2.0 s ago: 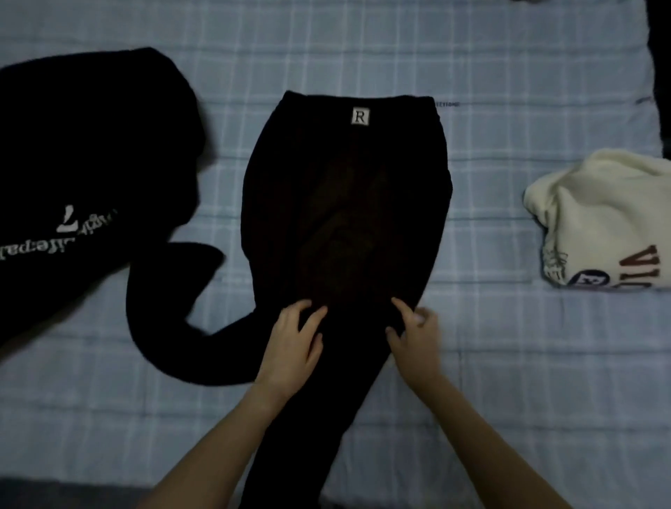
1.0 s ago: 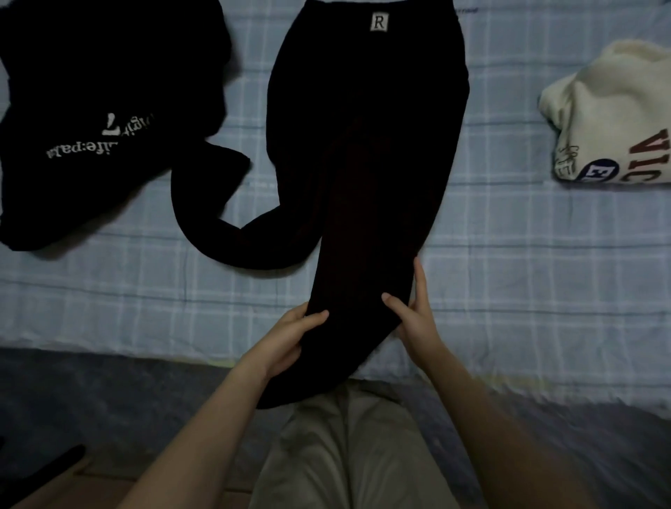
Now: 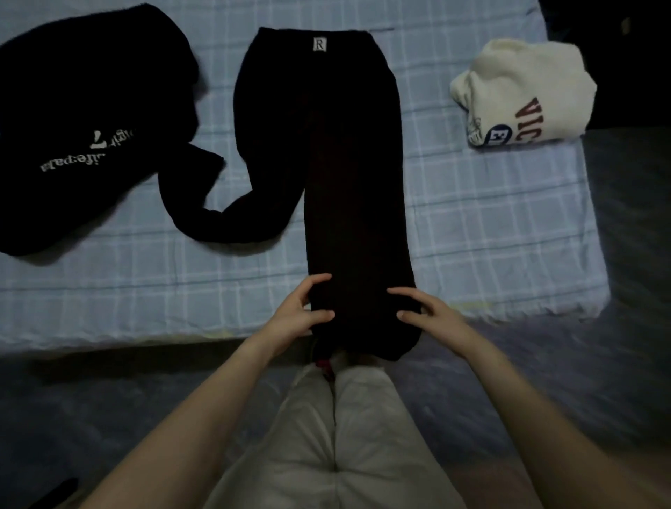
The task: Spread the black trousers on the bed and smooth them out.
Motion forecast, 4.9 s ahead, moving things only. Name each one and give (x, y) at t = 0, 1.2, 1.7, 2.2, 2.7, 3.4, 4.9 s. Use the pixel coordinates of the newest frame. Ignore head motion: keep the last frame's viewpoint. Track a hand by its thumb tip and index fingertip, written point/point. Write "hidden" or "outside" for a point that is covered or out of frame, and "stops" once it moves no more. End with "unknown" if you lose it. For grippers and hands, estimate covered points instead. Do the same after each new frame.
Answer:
black trousers: (335, 173) (341, 165) (341, 165) (341, 165) (333, 159) (335, 174) (303, 183)
left hand: (335, 312)/(332, 275) (359, 351)/(350, 325) (303, 332)/(298, 307) (183, 209)/(181, 191) (169, 205)/(154, 169) (228, 211)/(229, 203) (203, 294)/(206, 283)
right hand: (398, 314)/(389, 290) (424, 345)/(422, 324) (354, 307)/(358, 283) (233, 226)/(240, 206) (235, 240)/(233, 231) (286, 209)/(301, 191) (259, 296)/(274, 264)

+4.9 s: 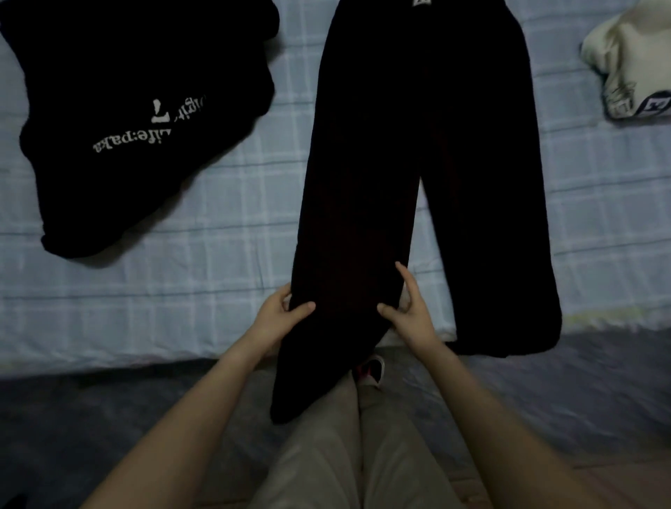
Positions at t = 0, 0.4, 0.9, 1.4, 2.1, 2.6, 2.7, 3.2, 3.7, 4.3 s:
black trousers: (425, 168) (431, 199) (435, 210) (423, 201) (425, 188) (479, 190) (494, 195) (496, 200) (495, 202) (497, 184)
left hand: (311, 307)/(308, 292) (322, 347)/(318, 327) (328, 372)/(317, 331) (316, 271)/(306, 237) (343, 219)/(350, 174) (439, 213)/(449, 155) (472, 212)/(479, 152) (543, 218)/(535, 174) (498, 211)/(505, 184) (455, 231)/(436, 193)
right hand: (381, 310)/(394, 269) (381, 361)/(393, 306) (408, 374)/(410, 337) (353, 307)/(357, 287) (347, 305)/(335, 275) (417, 319)/(431, 270) (447, 323)/(459, 272) (542, 306)/(540, 267) (547, 314)/(555, 279) (547, 300)/(554, 276)

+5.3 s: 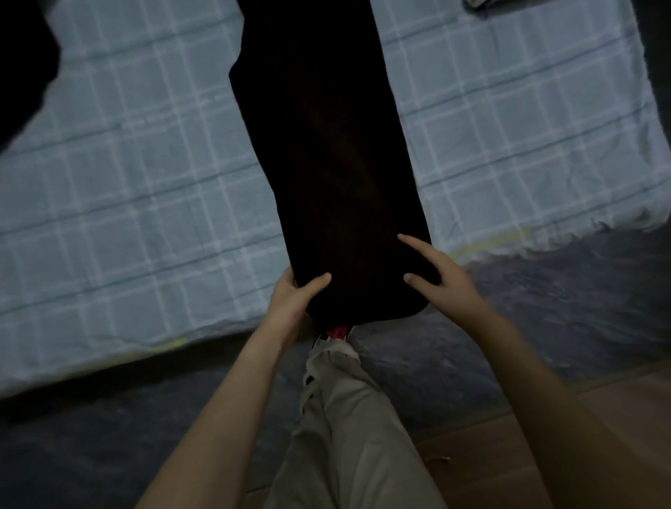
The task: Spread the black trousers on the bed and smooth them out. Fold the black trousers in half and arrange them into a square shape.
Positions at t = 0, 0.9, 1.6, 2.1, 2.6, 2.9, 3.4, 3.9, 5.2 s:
black trousers: (333, 131) (338, 181) (385, 344) (433, 335) (549, 356) (370, 121) (281, 1) (300, 51) (295, 8)
left hand: (332, 276)/(315, 260) (330, 348)/(313, 286) outside/(360, 473) outside/(413, 487) outside (389, 391)/(321, 293) (274, 83)/(236, 26) (277, 55)/(245, 29) outside
right hand: (405, 272)/(401, 234) (417, 332)/(422, 257) outside/(526, 480) outside/(509, 466) outside/(662, 449) (523, 325)/(519, 211) (343, 59)/outside (323, 38)/(333, 10) outside

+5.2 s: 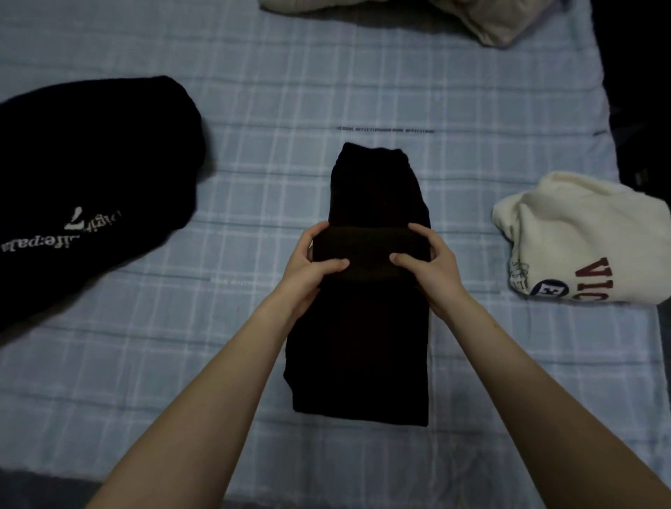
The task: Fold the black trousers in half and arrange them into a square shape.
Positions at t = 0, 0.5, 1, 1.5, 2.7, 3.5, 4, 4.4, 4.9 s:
black trousers: (367, 294) (371, 271) (369, 275) (369, 275) (370, 413) (373, 306) (376, 287) stops
left hand: (348, 264)/(333, 224) (343, 190)/(329, 172) (362, 225)/(358, 201) (345, 311)/(337, 282) outside/(295, 450) (319, 302)/(317, 277) (308, 242)/(292, 232) (370, 232)/(372, 204) (362, 258)/(357, 230)
right hand: (392, 255)/(407, 224) (422, 186)/(440, 171) (379, 229)/(382, 205) (388, 322)/(398, 295) outside/(435, 464) (439, 319)/(443, 292) (456, 274)/(461, 259) (398, 235)/(401, 210) (379, 263)/(389, 232)

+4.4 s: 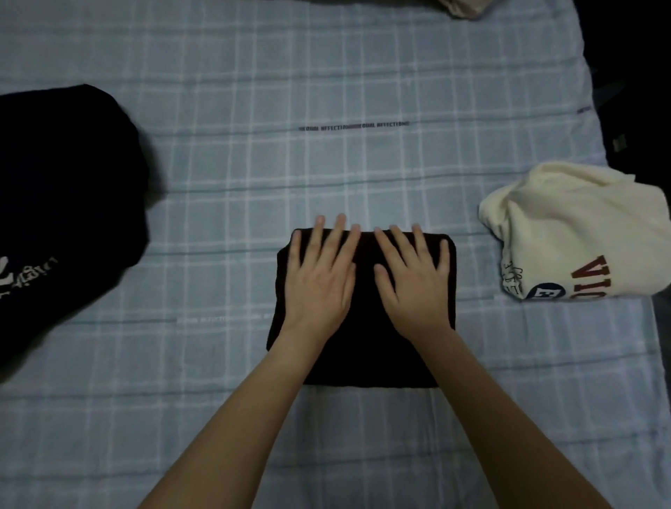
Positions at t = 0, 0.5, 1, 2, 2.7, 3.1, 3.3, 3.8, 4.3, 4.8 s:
black trousers: (364, 310) (364, 310) (364, 310) (371, 365) hidden hidden hidden hidden outside outside
left hand: (349, 263)/(347, 229) (344, 283)/(334, 250) (339, 280)/(332, 245) (337, 359)/(304, 295) unknown
right hand: (381, 263)/(382, 232) (363, 287)/(370, 250) (387, 286)/(392, 254) (407, 371)/(429, 309) unknown

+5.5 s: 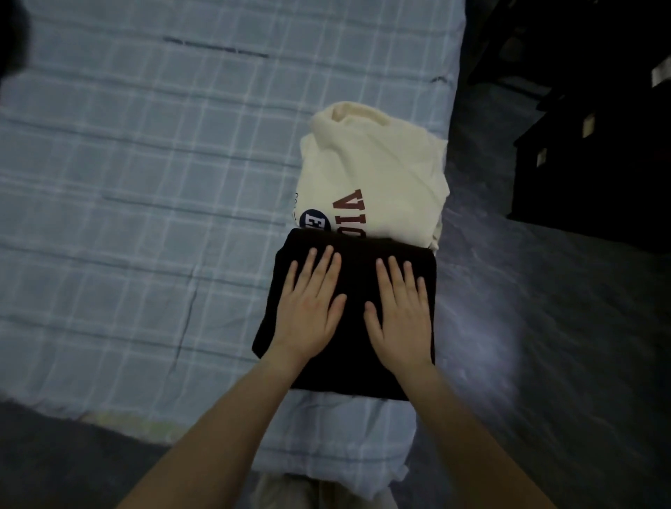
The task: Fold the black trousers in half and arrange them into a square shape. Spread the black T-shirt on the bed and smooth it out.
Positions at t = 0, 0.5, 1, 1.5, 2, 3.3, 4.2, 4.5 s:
left hand: (341, 291)/(333, 256) (344, 288)/(337, 255) (396, 414)/(392, 319) outside outside outside outside outside
right hand: (372, 300)/(384, 262) (373, 295)/(382, 259) (516, 408)/(506, 309) outside outside outside outside outside

